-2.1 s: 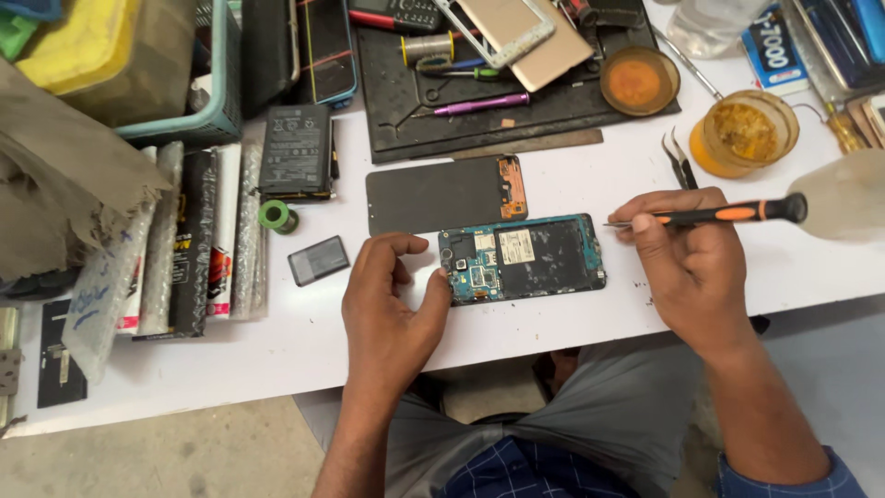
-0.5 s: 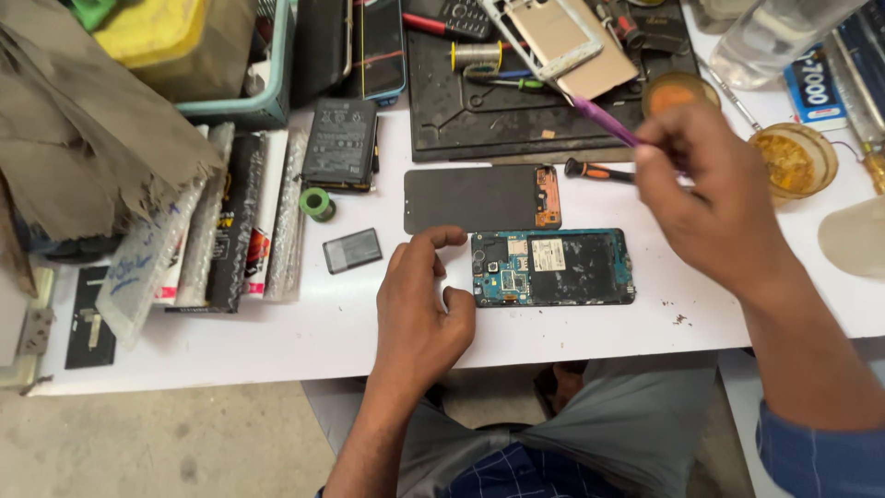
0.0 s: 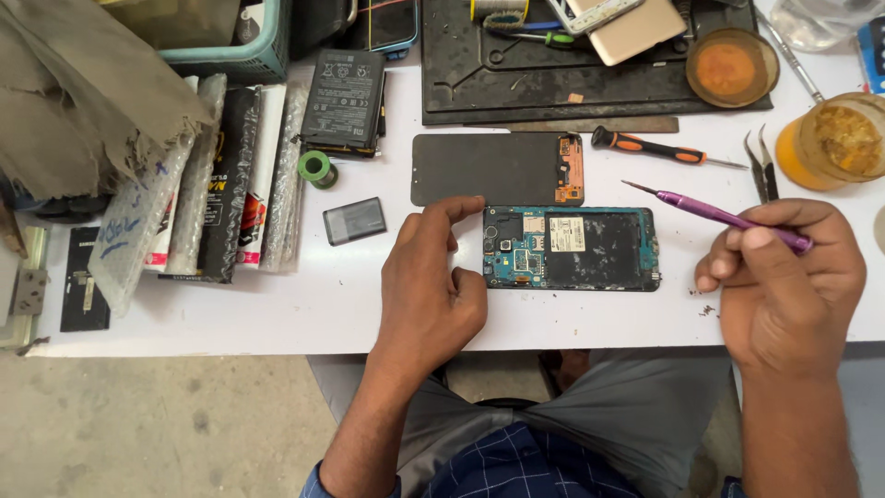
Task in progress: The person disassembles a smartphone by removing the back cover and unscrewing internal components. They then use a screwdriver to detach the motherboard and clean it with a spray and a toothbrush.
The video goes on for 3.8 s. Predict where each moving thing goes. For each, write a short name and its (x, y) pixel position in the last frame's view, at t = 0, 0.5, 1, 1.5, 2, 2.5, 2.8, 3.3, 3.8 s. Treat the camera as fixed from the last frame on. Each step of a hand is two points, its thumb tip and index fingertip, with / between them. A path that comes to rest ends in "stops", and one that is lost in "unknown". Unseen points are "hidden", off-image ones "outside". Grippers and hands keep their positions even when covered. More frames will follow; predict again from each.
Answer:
purple screwdriver: (719, 214) (756, 228) (757, 237) (747, 235) (756, 235) (761, 223) (761, 227) (760, 260) (727, 255)
black smartphone chassis: (570, 249) (572, 249) (562, 260) (544, 261) stops
teal phone motherboard: (523, 253) (525, 253) (514, 262) (499, 265) stops
left hand: (454, 275)/(472, 203) (487, 284)/(479, 197) (505, 309)/(483, 208) (495, 316)/(465, 202) (514, 318)/(488, 217) (506, 317)/(485, 214) (509, 321)/(489, 212) (507, 317)/(487, 216) (503, 316)/(490, 221)
right hand: (752, 235)/(759, 239) (818, 223)/(787, 246) (851, 227)/(788, 246) (837, 226)/(776, 245) (845, 231)/(783, 250) (833, 229)/(789, 247) (837, 233)/(789, 259) (805, 228)/(778, 253) (760, 224)/(736, 252)

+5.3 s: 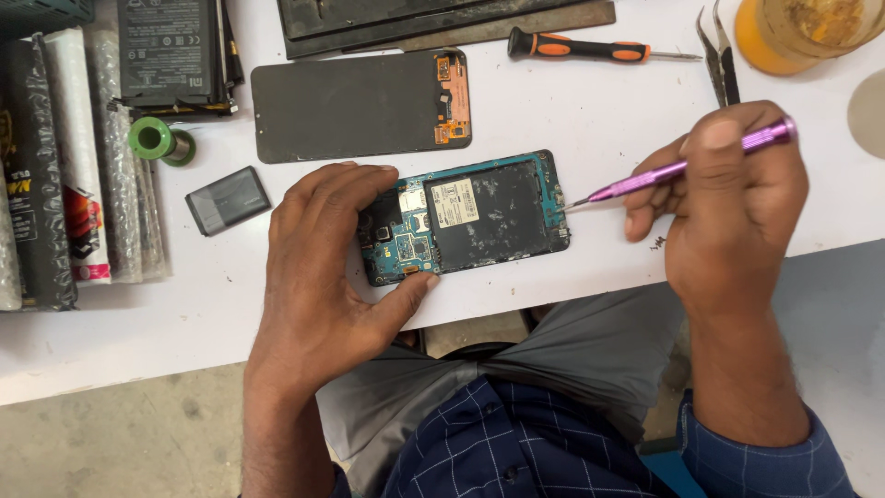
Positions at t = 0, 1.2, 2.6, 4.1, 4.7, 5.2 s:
purple screwdriver: (678, 169) (655, 254) (647, 250) (501, 165) (491, 160) (501, 153)
black smartphone chassis: (463, 216) (459, 217) (451, 222) (432, 231) (434, 227) (439, 221)
teal phone motherboard: (409, 234) (406, 240) (398, 241) (387, 248) (389, 245) (397, 236)
left hand: (422, 281)/(389, 176) (426, 284)/(392, 182) (417, 283)/(368, 169) (410, 287)/(360, 185) (415, 288)/(367, 186) (398, 283)/(360, 174)
right hand: (726, 130)/(686, 170) (627, 179)/(586, 209) (613, 176)/(580, 198) (479, 184)/(473, 156) (478, 180)/(468, 152) (483, 166)/(478, 142)

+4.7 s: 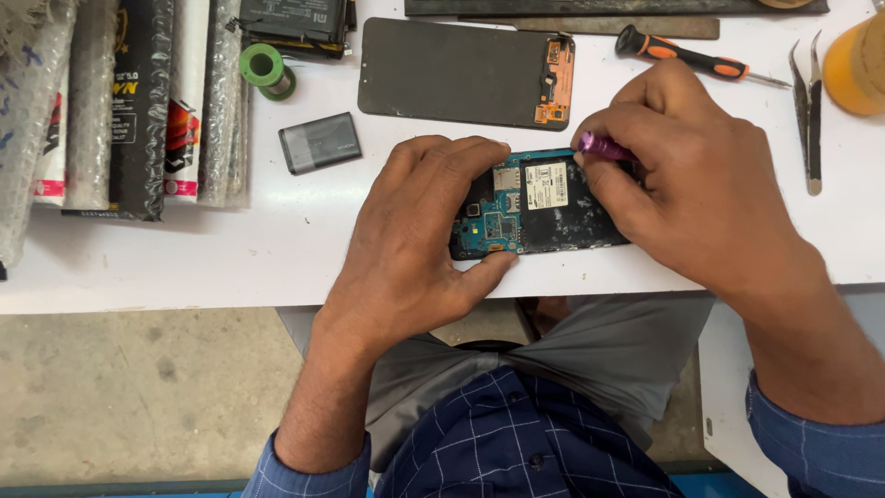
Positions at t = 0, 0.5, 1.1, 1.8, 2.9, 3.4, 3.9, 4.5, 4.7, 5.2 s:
purple screwdriver: (608, 148) (619, 143) (669, 247) (664, 295) (604, 309) (591, 313) (571, 316) (577, 320) stops
black smartphone chassis: (549, 202) (556, 197) (562, 186) stops
teal phone motherboard: (498, 213) (509, 206) (515, 202) stops
left hand: (508, 261)/(498, 149) (493, 254)/(492, 137) (500, 250)/(473, 129) (503, 247)/(457, 126) (482, 255)/(477, 147) (483, 258)/(482, 137) (484, 252)/(483, 145) (485, 251)/(472, 144) stops
right hand: (591, 165)/(584, 137) (598, 152)/(596, 129) (727, 260)/(672, 230) (641, 281)/(659, 266) (567, 296)/(578, 277) (553, 299)/(562, 283) (538, 312)/(532, 297) (540, 309)/(540, 292) (539, 304)/(545, 292) (546, 306)/(552, 295)

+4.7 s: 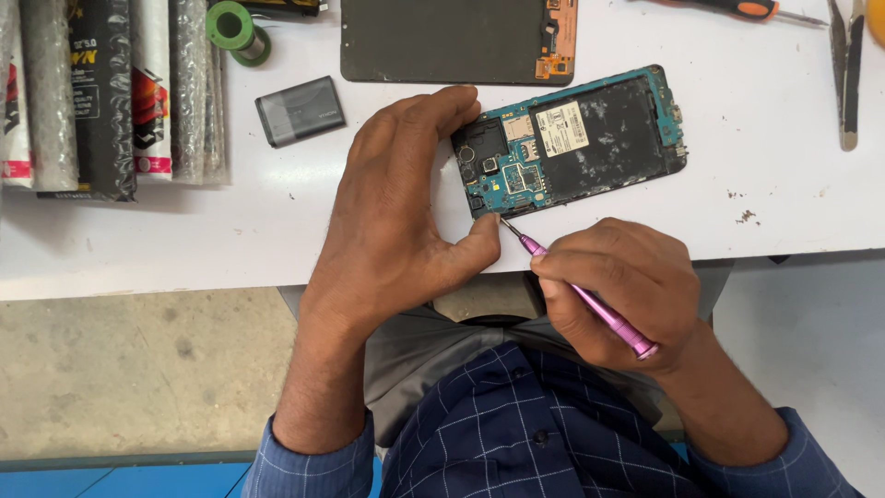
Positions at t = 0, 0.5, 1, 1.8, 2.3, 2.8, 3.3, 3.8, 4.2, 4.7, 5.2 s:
purple screwdriver: (578, 289) (582, 288) (707, 198) (656, 205) (849, 142) (735, 94) (733, 56) stops
teal phone motherboard: (516, 165) (518, 165) (519, 164) (524, 159) (508, 131) (434, 82) (500, 161) (505, 82) (518, 114) (525, 118) (526, 122)
left hand: (484, 220)/(459, 105) (485, 223)/(459, 101) (486, 221)/(465, 91) (493, 222)/(453, 89) (471, 205)/(395, 68) (403, 158)/(322, 69) (444, 226)/(389, 89) (406, 151)/(413, 90) (458, 184)/(434, 100) (460, 184)/(435, 88) (457, 187)/(435, 89)
right hand: (541, 276)/(546, 263) (548, 278)/(555, 266) (651, 209)/(619, 237) (608, 196)/(590, 176) (794, 127)/(777, 112) (720, 99)/(735, 55) (695, 70)/outside (706, 109)/(698, 93) (702, 148)/(694, 123) (755, 137)/(707, 149) (771, 140)/(705, 152)

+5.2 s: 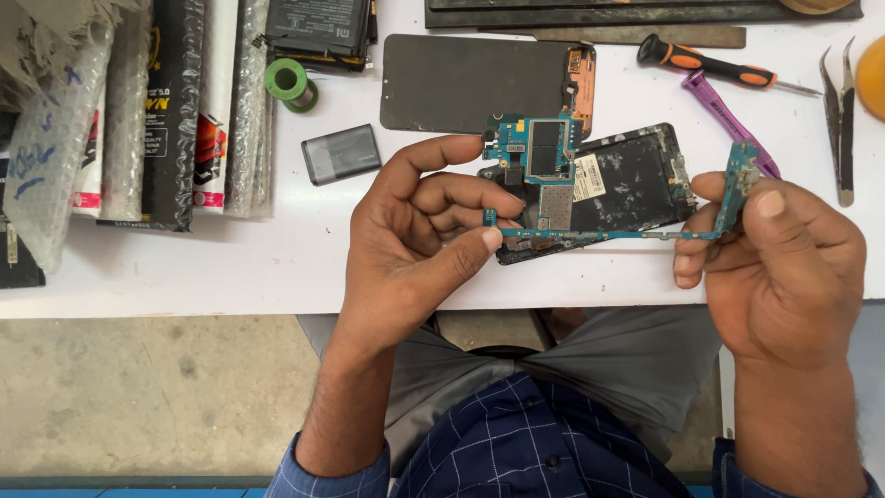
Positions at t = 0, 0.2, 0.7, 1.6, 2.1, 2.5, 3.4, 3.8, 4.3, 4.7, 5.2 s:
teal phone motherboard: (550, 174) (551, 174) (551, 175) (551, 178) (548, 184) (543, 192) (524, 239) (529, 231) (534, 230) stops
left hand: (489, 232)/(472, 145) (490, 232)/(474, 145) (491, 235)/(475, 147) (489, 234)/(471, 151) (486, 238)/(473, 155) (485, 233)/(469, 146) (480, 198)/(509, 208) (453, 210)/(479, 181) (485, 242)/(481, 184) (486, 240)/(480, 186) (486, 226)/(487, 187)
right hand: (773, 200)/(712, 206) (771, 200)/(710, 206) (768, 202)/(709, 207) (764, 204)/(709, 208) (757, 211)/(706, 214) (742, 218)/(705, 209) (726, 224)/(691, 218) (731, 225)/(697, 222) (734, 221)/(700, 221) (734, 222)/(699, 218) (727, 212)/(697, 187)

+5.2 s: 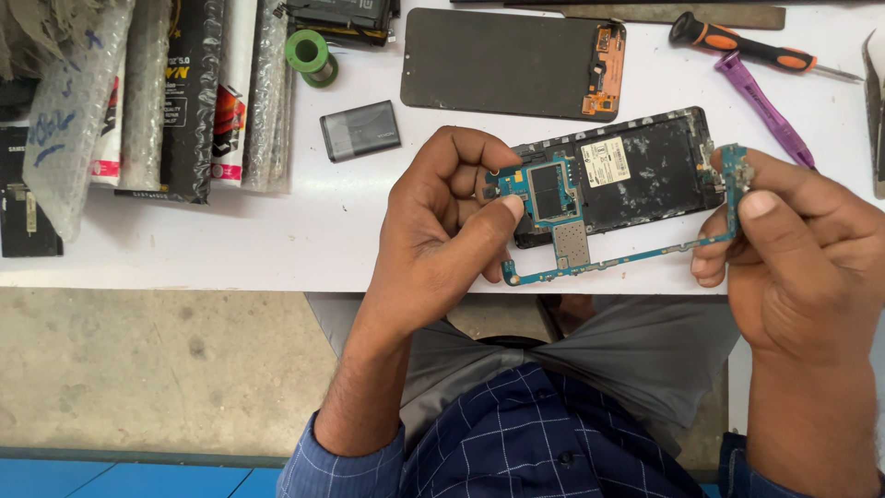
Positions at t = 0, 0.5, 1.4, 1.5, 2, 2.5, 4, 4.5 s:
teal phone motherboard: (557, 214) (556, 215) (537, 211) (535, 211) (562, 150) (453, 136) (432, 120) (427, 126)
left hand: (507, 205)/(509, 165) (507, 205)/(508, 165) (495, 195)/(500, 164) (493, 196)/(497, 163) (530, 229)/(516, 129) (557, 209)/(562, 194) (535, 185)/(544, 177) (537, 191)/(543, 180)
right hand: (757, 199)/(726, 172) (751, 196)/(726, 164) (743, 210)/(715, 198) (743, 212)/(714, 197) (759, 191)/(738, 174) (651, 187)/(626, 174) unknown

